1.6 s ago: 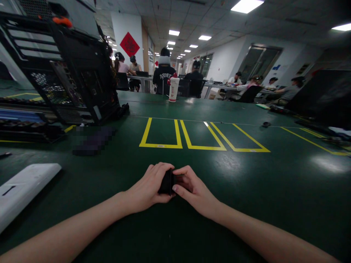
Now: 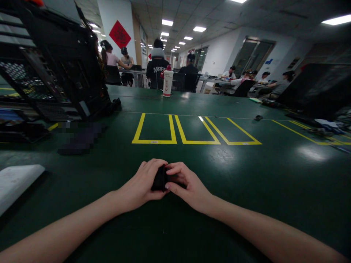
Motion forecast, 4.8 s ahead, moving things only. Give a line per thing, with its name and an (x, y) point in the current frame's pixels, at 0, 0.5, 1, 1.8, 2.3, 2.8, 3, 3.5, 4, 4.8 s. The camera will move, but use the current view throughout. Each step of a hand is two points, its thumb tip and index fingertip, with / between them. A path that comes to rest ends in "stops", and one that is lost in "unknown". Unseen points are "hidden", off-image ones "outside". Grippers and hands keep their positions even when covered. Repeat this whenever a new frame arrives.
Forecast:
right hand: (168, 187)/(167, 176) (168, 188)/(167, 178) (167, 183)/(167, 169) (164, 179)/(164, 172) (167, 180)/(163, 177) (167, 183)/(163, 177) (166, 179)/(165, 174) (166, 189)/(165, 177) (165, 183)/(164, 173) (164, 188)/(164, 176)

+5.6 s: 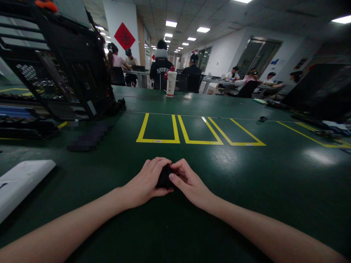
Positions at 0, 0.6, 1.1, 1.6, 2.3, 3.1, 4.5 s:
right hand: (171, 176)/(170, 173) (171, 178)/(170, 173) (169, 181)/(170, 175) (169, 186)/(168, 173) (171, 179)/(170, 173) (170, 179)/(169, 166) (170, 183)/(171, 173)

